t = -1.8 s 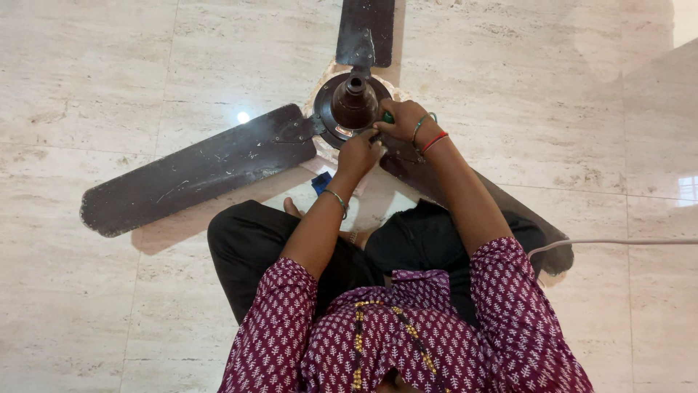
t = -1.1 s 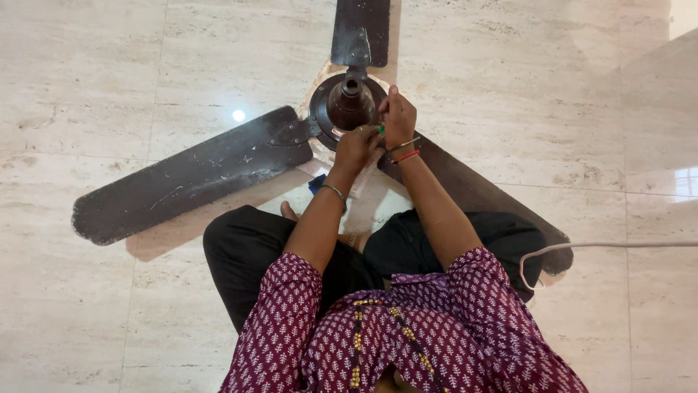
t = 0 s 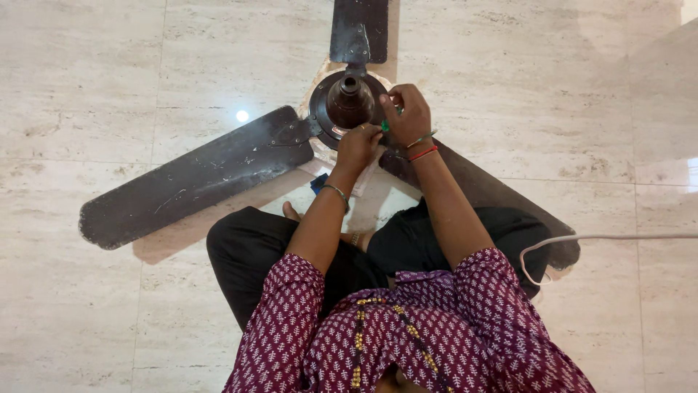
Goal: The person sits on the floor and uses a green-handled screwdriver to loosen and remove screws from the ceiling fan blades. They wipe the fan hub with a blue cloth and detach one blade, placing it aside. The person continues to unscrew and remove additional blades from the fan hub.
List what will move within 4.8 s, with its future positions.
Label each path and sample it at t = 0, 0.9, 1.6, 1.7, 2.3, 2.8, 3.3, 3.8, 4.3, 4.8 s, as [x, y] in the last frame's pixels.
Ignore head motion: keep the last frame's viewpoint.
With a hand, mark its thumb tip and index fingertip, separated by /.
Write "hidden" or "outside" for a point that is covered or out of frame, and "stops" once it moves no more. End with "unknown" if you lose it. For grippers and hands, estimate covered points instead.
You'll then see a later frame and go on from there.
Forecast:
right hand: [384, 98]/[392, 96] [383, 119]/[394, 117] [383, 120]/[391, 90] [382, 121]/[388, 93] [388, 118]/[397, 111] [397, 123]/[388, 116] [392, 119]/[394, 107] [392, 117]/[397, 107] [399, 118]/[395, 108] [401, 118]/[397, 107]

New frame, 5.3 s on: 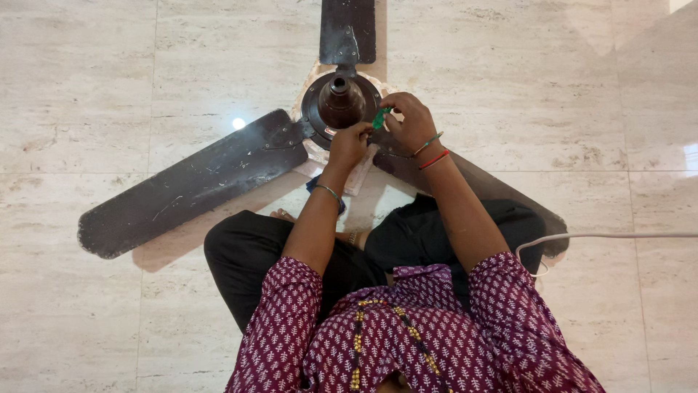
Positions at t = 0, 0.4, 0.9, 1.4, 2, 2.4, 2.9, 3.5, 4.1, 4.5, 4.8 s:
right hand: [388, 115]/[384, 106] [381, 115]/[382, 105] [380, 116]/[381, 102] [380, 113]/[385, 109] [383, 110]/[387, 105] [378, 113]/[382, 105] [377, 116]/[378, 110] [374, 116]/[380, 105] [368, 111]/[376, 101] [373, 117]/[393, 112] [372, 120]/[388, 115]

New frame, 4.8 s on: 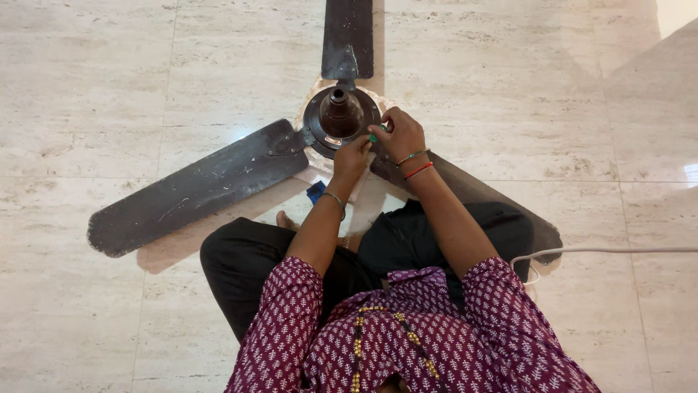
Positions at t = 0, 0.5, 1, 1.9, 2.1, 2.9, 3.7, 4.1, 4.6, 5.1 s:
right hand: [370, 128]/[386, 123] [374, 127]/[375, 117] [371, 127]/[373, 119] [382, 125]/[379, 116] [384, 125]/[380, 117] [391, 125]/[379, 120] [388, 121]/[390, 110] [381, 122]/[391, 113] [388, 121]/[393, 113] [392, 126]/[388, 117]

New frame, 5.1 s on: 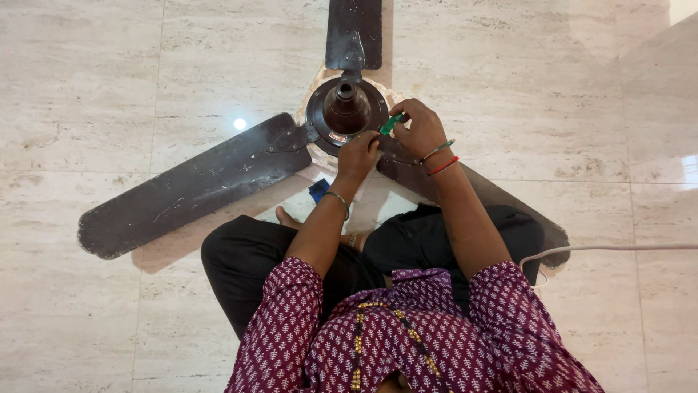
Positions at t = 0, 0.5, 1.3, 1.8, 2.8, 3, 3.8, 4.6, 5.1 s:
right hand: [397, 123]/[394, 113] [383, 125]/[392, 108] [394, 125]/[395, 113] [384, 126]/[396, 111] [392, 132]/[388, 123] [390, 129]/[395, 106] [396, 127]/[389, 115] [406, 115]/[405, 102] [403, 116]/[405, 102]

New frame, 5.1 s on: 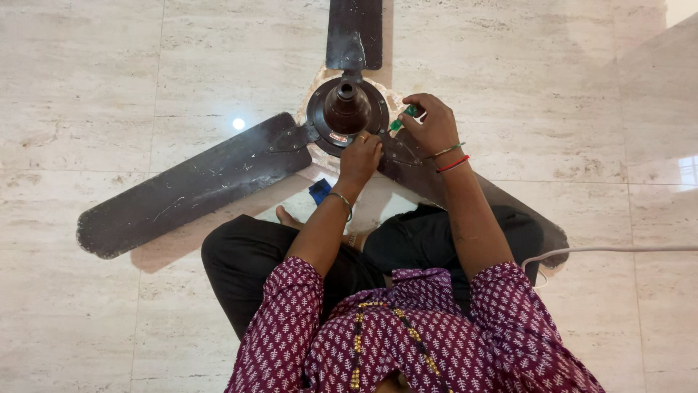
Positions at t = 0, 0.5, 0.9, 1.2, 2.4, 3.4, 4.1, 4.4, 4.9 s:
green-handled screwdriver: [397, 123] [420, 127] [394, 135] [384, 144] [409, 135] [388, 156] [422, 122] [415, 120] [415, 119]
left hand: [381, 145]/[379, 141] [380, 143]/[379, 137] [379, 143]/[379, 135] [376, 141]/[370, 131] [382, 218]/[374, 219] [381, 212]/[374, 211] [394, 167]/[400, 145] [395, 167]/[400, 143] [407, 171]/[405, 140]
right hand: [402, 116]/[405, 103] [437, 84]/[428, 103] [383, 139]/[385, 135] [375, 149]/[377, 137] [405, 143]/[403, 138] [388, 164]/[383, 148] [426, 116]/[434, 100] [417, 118]/[425, 101] [413, 112]/[423, 98]

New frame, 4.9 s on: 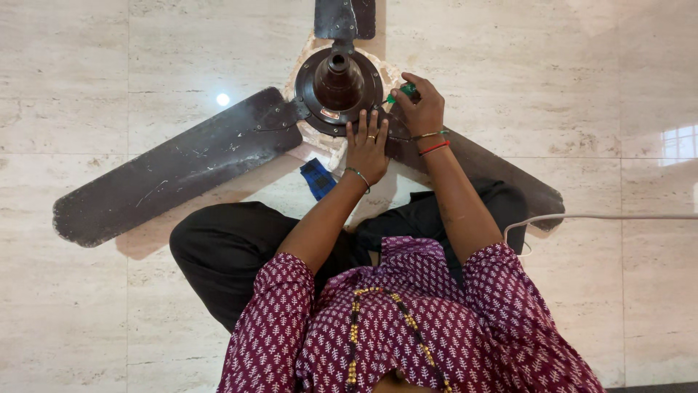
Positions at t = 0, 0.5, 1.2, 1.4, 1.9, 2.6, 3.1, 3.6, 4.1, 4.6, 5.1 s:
right hand: [392, 91]/[403, 74] [386, 92]/[401, 85] [388, 98]/[394, 88] [391, 99]/[391, 90] [392, 69]/[401, 67] [389, 88]/[393, 60] [393, 88]/[404, 86] [390, 85]/[404, 87] [381, 81]/[392, 77] [384, 92]/[384, 85] [383, 78]/[393, 75]

